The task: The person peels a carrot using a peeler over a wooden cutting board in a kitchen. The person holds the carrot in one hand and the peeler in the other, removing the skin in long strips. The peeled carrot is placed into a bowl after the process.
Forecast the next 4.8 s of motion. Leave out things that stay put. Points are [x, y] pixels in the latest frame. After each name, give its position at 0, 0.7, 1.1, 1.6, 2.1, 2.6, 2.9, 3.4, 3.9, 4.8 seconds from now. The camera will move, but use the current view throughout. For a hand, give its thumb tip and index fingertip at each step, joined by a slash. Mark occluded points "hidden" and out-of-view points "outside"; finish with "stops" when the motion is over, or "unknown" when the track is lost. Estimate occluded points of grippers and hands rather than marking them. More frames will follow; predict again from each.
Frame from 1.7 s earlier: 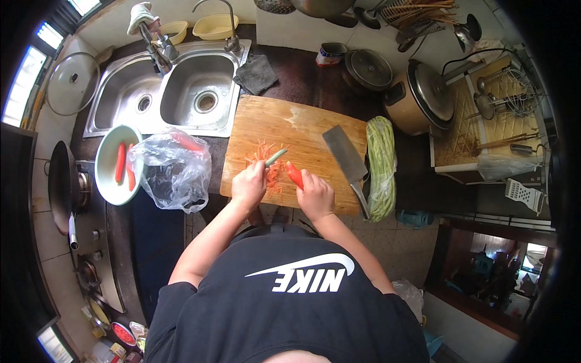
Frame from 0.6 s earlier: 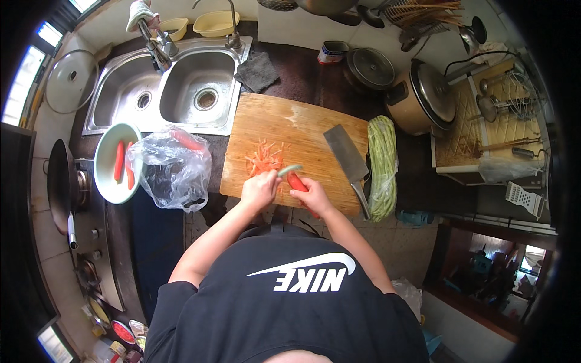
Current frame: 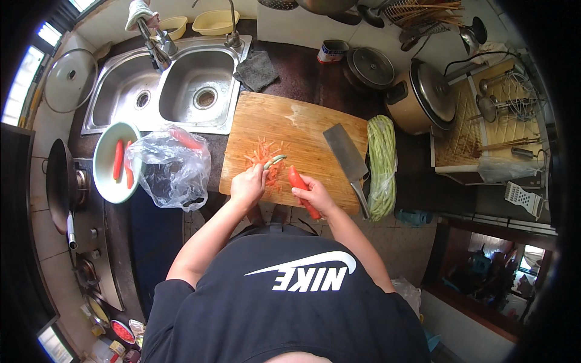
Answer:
pale green peeler: [271, 162] [293, 172] [284, 167] [271, 160] [275, 162] [279, 156] [274, 155] [292, 169] [271, 158] [271, 147]
carrot with green stem stub: [302, 191] [296, 181] [301, 189] [301, 193] [302, 193] [298, 185] [299, 179] [298, 184] stops
left hand: [267, 172]/[260, 172] [284, 181]/[278, 177] [279, 180]/[274, 175] [269, 173]/[263, 175] [268, 173]/[263, 171] [292, 169]/[286, 172] [286, 170]/[282, 172] [281, 178]/[277, 174] [273, 170]/[264, 169] [273, 161]/[270, 159]
right hand: [293, 191]/[289, 179] [290, 188]/[295, 172] [289, 189]/[291, 176] [291, 190]/[290, 174] [291, 193]/[291, 178] [294, 189]/[297, 163] [296, 188]/[298, 159] [288, 185]/[310, 156] stops

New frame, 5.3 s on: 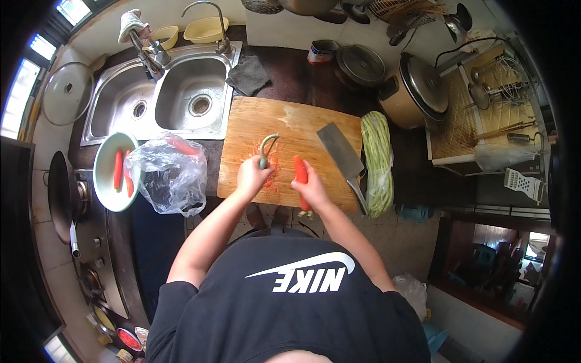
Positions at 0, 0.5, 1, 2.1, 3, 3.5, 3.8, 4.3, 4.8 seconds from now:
pale green peeler: [266, 151] [272, 166] [264, 149] [265, 155] [264, 162] [299, 182] [271, 159] [300, 185] [269, 157]
carrot with green stem stub: [302, 182] [309, 169] [294, 183] [302, 183] [300, 186] [295, 183] [297, 187] stops
left hand: [271, 169]/[267, 169] [286, 171]/[288, 179] [279, 172]/[277, 161] [261, 168]/[257, 169] [257, 172]/[251, 169] [286, 190]/[283, 186] [264, 169]/[259, 168] [288, 193]/[285, 189] [262, 169]/[256, 168]
right hand: [293, 182]/[304, 161] [311, 166]/[316, 159] [311, 172]/[290, 179] [311, 177]/[294, 181] [309, 181]/[294, 185] [302, 179]/[291, 182] [306, 181]/[293, 185] stops

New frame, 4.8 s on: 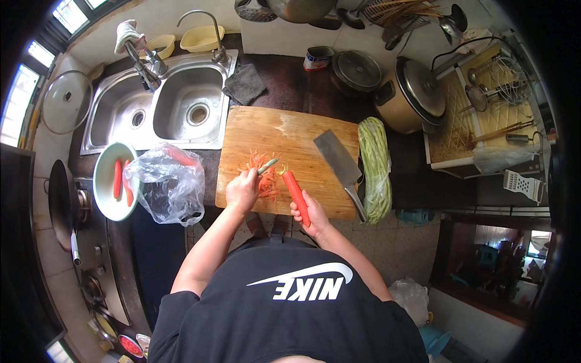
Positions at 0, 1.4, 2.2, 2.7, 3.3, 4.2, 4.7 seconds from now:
pale green peeler: [266, 167] [299, 200] [268, 173] [257, 166] [295, 194] [262, 170] [291, 180]
left hand: [259, 178]/[254, 178] [287, 209]/[285, 202] [277, 183]/[269, 181] [267, 182]/[258, 180] [283, 204]/[279, 200] [254, 183]/[251, 173] [280, 189]/[276, 187]
right hand: [305, 191]/[292, 195] [303, 191]/[291, 199] [302, 192]/[290, 197] [302, 188]/[293, 191] [301, 188]/[290, 193] [305, 181]/[292, 187] [299, 178]/[287, 186]

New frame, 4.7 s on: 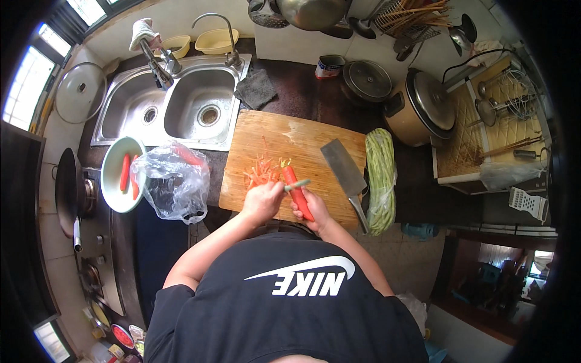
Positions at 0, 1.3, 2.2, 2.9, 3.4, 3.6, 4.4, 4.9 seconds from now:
pale green peeler: [295, 185] [300, 199] [267, 170] [264, 165] [287, 178] [281, 178] [265, 163] [272, 167]
left hand: [283, 194]/[279, 192] [287, 208]/[284, 204] [263, 183]/[257, 185] [257, 177]/[251, 177] [280, 191]/[274, 190] [276, 192]/[271, 191] [258, 175]/[252, 174] [283, 184]/[277, 189]

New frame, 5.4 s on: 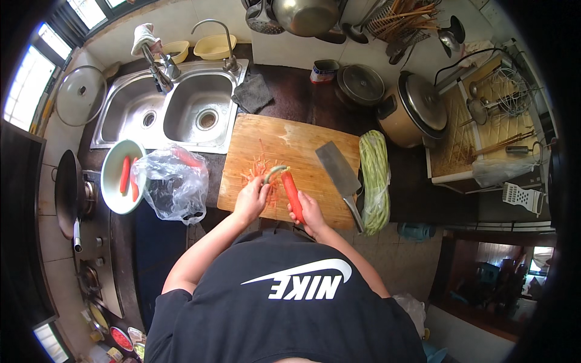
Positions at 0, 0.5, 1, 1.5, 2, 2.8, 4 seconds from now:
pale green peeler: [273, 172] [280, 181] [266, 169] [259, 166] [279, 180] [298, 199] [272, 177]
left hand: [271, 188]/[264, 186] [270, 191]/[267, 190] [275, 181]/[273, 180] [265, 184]/[259, 179] [270, 190]/[265, 189] [282, 207]/[282, 203] [263, 187]/[259, 185]

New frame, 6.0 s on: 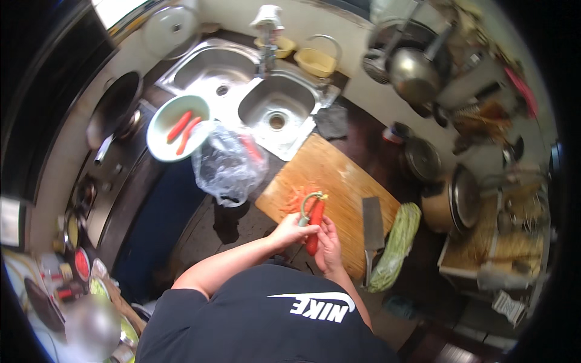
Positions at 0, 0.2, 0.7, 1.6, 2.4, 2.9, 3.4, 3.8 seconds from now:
pale green peeler: [308, 208] [280, 206] [181, 124] [178, 181] [250, 183] [317, 218] [318, 210] [311, 192]
carrot with green stem stub: [315, 224] [292, 222] [183, 129] [187, 130] stops
thick carrot: [251, 148] [251, 148] [251, 148] [259, 149] [270, 224] [316, 227] [319, 233] [321, 229]
left hand: [319, 227]/[315, 224] [294, 227]/[294, 221] [182, 137]/[179, 131] [182, 191]/[182, 184] [243, 192]/[245, 196] [306, 225]/[301, 220] [309, 216]/[303, 211] [303, 200]/[296, 198]
right hand: [319, 229]/[321, 216] [301, 229]/[300, 215] [231, 207]/[231, 202] [247, 140]/[255, 144] [279, 236]/[268, 223] [326, 229]/[310, 231] [328, 234]/[315, 236] [329, 230]/[317, 230]

